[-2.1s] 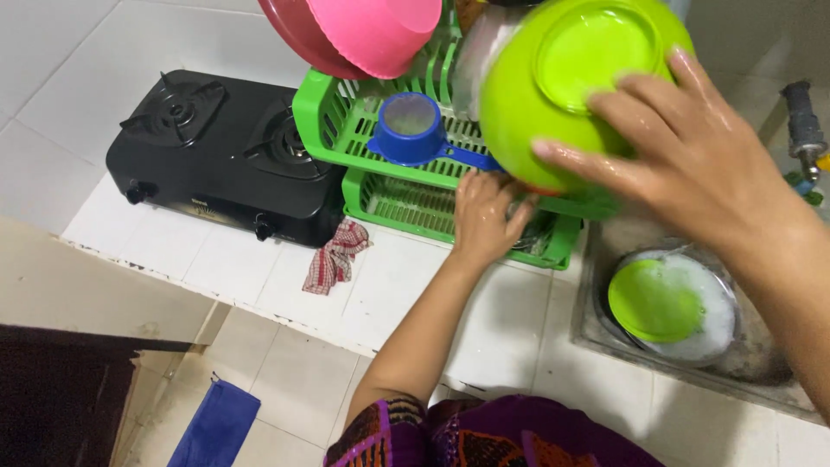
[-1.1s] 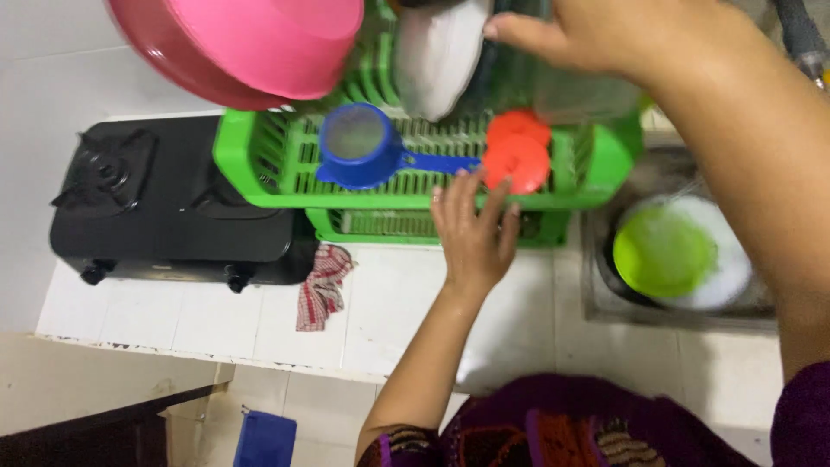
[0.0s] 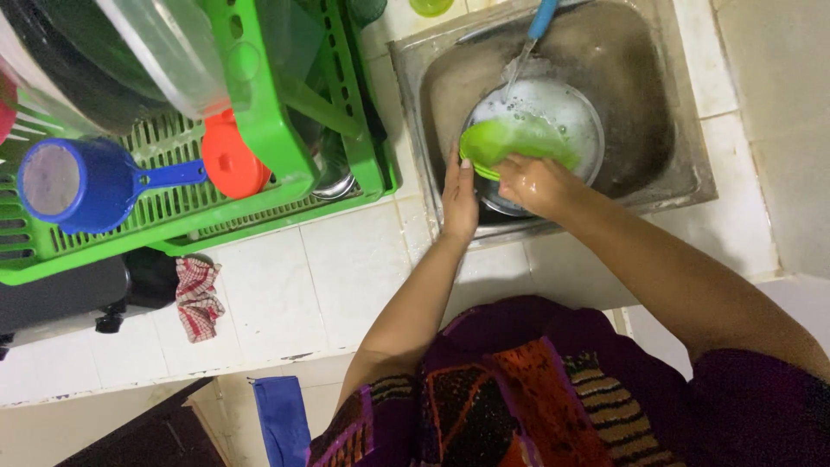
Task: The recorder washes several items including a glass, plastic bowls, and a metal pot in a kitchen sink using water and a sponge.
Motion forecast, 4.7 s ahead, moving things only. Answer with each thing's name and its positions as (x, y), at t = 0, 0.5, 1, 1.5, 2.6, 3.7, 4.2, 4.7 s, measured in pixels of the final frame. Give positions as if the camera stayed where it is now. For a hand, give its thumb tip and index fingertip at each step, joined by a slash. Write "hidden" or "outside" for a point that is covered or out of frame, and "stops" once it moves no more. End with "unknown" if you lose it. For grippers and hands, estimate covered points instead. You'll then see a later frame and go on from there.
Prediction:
lime green oval plastic lid: (514, 145) (518, 103) (533, 98) (565, 75) (553, 83) (590, 96) (582, 89) (555, 72)
left hand: (465, 161)/(459, 138) (472, 132)/(474, 118) (472, 106)/(489, 106) (477, 91)/(499, 89) (479, 84)/(504, 93) (511, 92)/(525, 101) (517, 70)/(530, 82) (476, 70)/(503, 80)
right hand: (502, 191)/(498, 170) (531, 137)/(534, 120) (548, 113)/(568, 75) (489, 130)/(489, 82) (564, 136)/(551, 107) (634, 127)/(619, 116) (601, 38)/(606, 42) (528, 68)/(520, 44)

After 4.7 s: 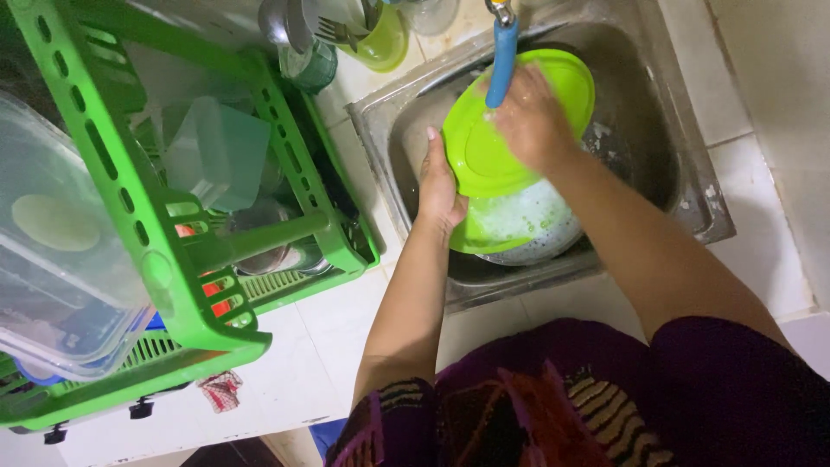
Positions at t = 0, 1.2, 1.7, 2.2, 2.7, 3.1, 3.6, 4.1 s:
lime green oval plastic lid: (516, 123) (512, 122) (510, 107) (506, 111) (531, 127) (523, 136) (558, 133) (514, 121)
left hand: (431, 130)/(468, 124) (425, 139)/(457, 129) (432, 139)/(456, 122) (431, 134)/(454, 118) (429, 124)/(450, 126) (537, 114)/(504, 81) (486, 105)/(453, 97) (427, 115)/(462, 108)
right hand: (486, 122)/(472, 99) (484, 111)/(481, 84) (460, 164)/(461, 120) (444, 149)/(439, 101) (593, 57)/(585, 69) (606, 104)/(581, 117) (661, 90)/(627, 93) (510, 86)/(541, 42)

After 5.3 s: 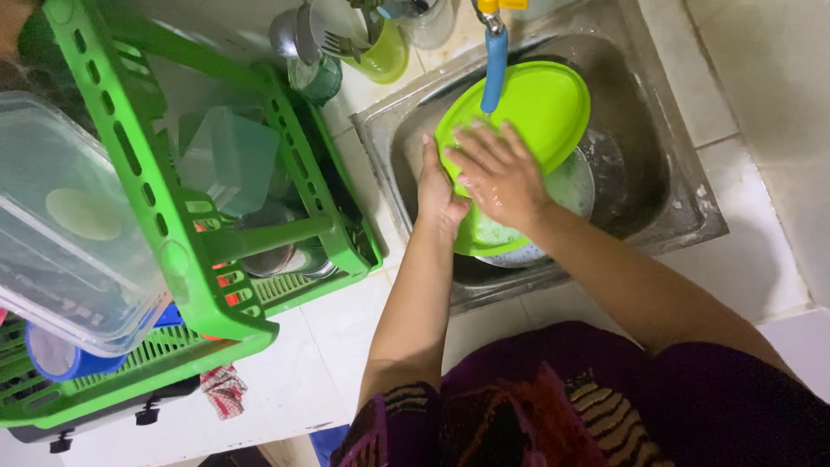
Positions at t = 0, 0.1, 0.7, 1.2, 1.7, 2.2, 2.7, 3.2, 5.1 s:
lime green oval plastic lid: (515, 127) (506, 135) (581, 117) (540, 147) (534, 145) (523, 155) (525, 157) (548, 159) hidden
left hand: (425, 137)/(459, 135) (422, 143)/(459, 134) (473, 121)/(494, 124) (466, 135)/(492, 133) (430, 135)/(469, 129) (432, 141)/(473, 136) (428, 145)/(469, 135) (438, 147)/(482, 134) unknown
right hand: (461, 179)/(450, 150) (492, 144)/(499, 109) (686, 57)/(674, 83) (603, 153)/(608, 105) (465, 194)/(449, 153) (524, 146)/(524, 95) (525, 218)/(494, 200) (480, 151)/(473, 102) unknown

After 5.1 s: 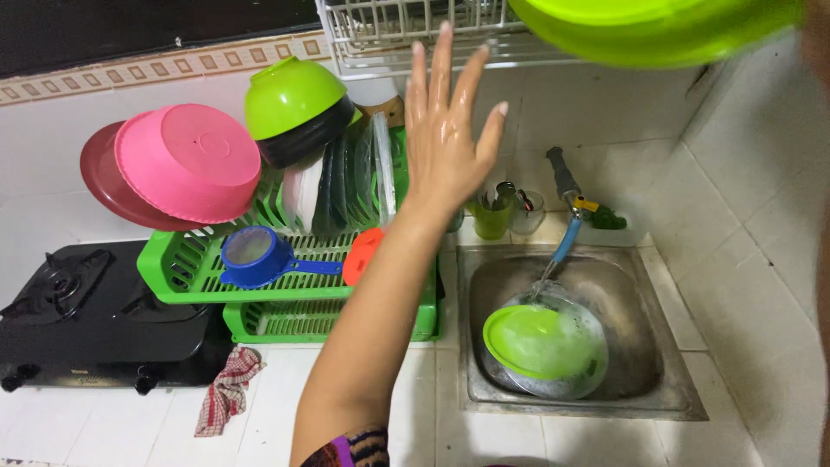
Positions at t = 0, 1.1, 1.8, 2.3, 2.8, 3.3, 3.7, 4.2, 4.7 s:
lime green oval plastic lid: (537, 341) (537, 341) (516, 308) (514, 285) (543, 286) (541, 290) (555, 298) (555, 308) (549, 295)
left hand: (499, 110)/(483, 52) (514, 211)/(503, 178) (493, 302)/(485, 306) (472, 278)/(473, 276) (479, 284)/(487, 286) (482, 282)/(484, 286) (572, 313)/(554, 287) (505, 292)/(492, 282) (483, 273)/(499, 288)

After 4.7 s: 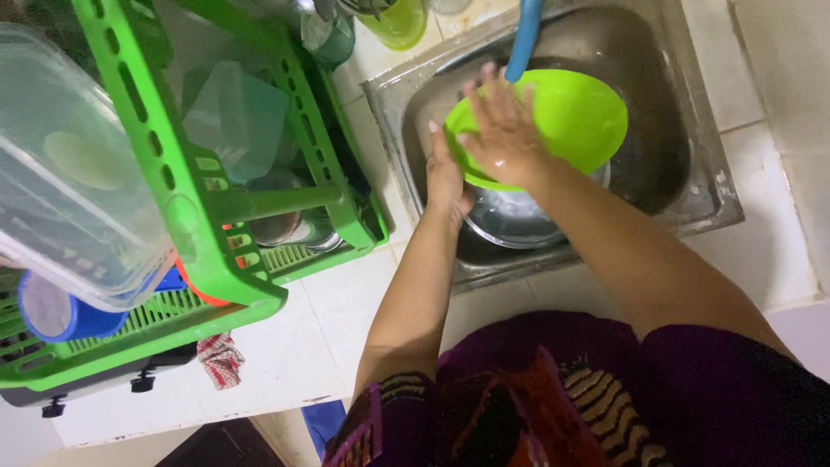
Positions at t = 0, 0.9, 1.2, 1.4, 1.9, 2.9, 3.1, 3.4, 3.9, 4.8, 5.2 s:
lime green oval plastic lid: (536, 130) (547, 126) (539, 128) (554, 133) (586, 119) (527, 110) (524, 111) (519, 118) (519, 114) (524, 98) (515, 96)
left hand: (431, 124)/(464, 123) (430, 124)/(465, 121) (425, 123)/(465, 119) (447, 112)/(480, 114) (499, 104)/(513, 111) (432, 118)/(463, 117) (432, 120)/(463, 121) (428, 120)/(458, 122) (429, 117)/(462, 116) (438, 118)/(460, 107) (437, 123)/(453, 116)
right hand: (463, 132)/(475, 82) (464, 139)/(454, 90) (506, 201)/(469, 170) (607, 188)/(557, 173) (648, 61)/(650, 75) (479, 109)/(482, 90) (493, 90)/(509, 66) (516, 81)/(523, 58) (541, 69)/(552, 46) (504, 145)/(504, 109) (459, 130)/(460, 83)

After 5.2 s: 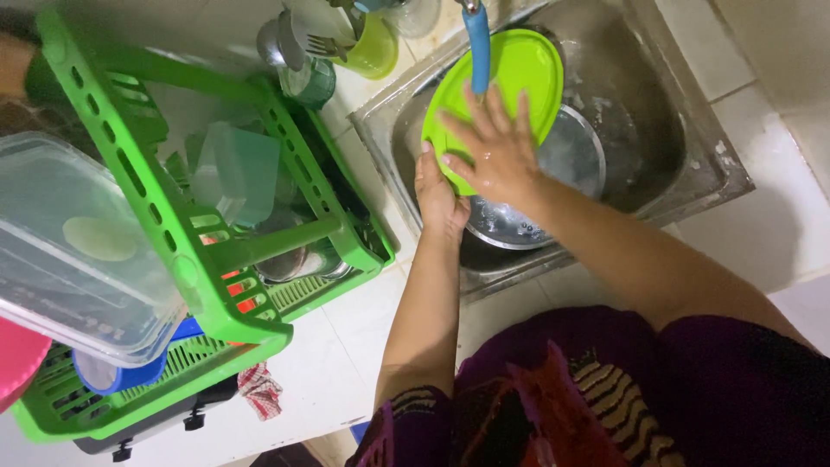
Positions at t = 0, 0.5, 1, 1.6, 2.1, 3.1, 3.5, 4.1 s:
lime green oval plastic lid: (494, 112) (501, 135) (520, 113) (566, 108) (519, 135) (510, 143) (508, 143) (549, 146)
left hand: (427, 146)/(441, 137) (424, 158)/(440, 153) (418, 143)/(452, 130) (457, 116)/(481, 113) (451, 133)/(474, 125) (412, 143)/(452, 127) (415, 145)/(455, 130) (432, 138)/(478, 116)
right hand: (446, 151)/(441, 107) (538, 56)/(550, 61) (456, 177)/(438, 149) (645, 64)/(647, 76) (559, 151)/(562, 95) (481, 134)/(469, 93) (482, 202)/(453, 177) (468, 149)/(446, 110)

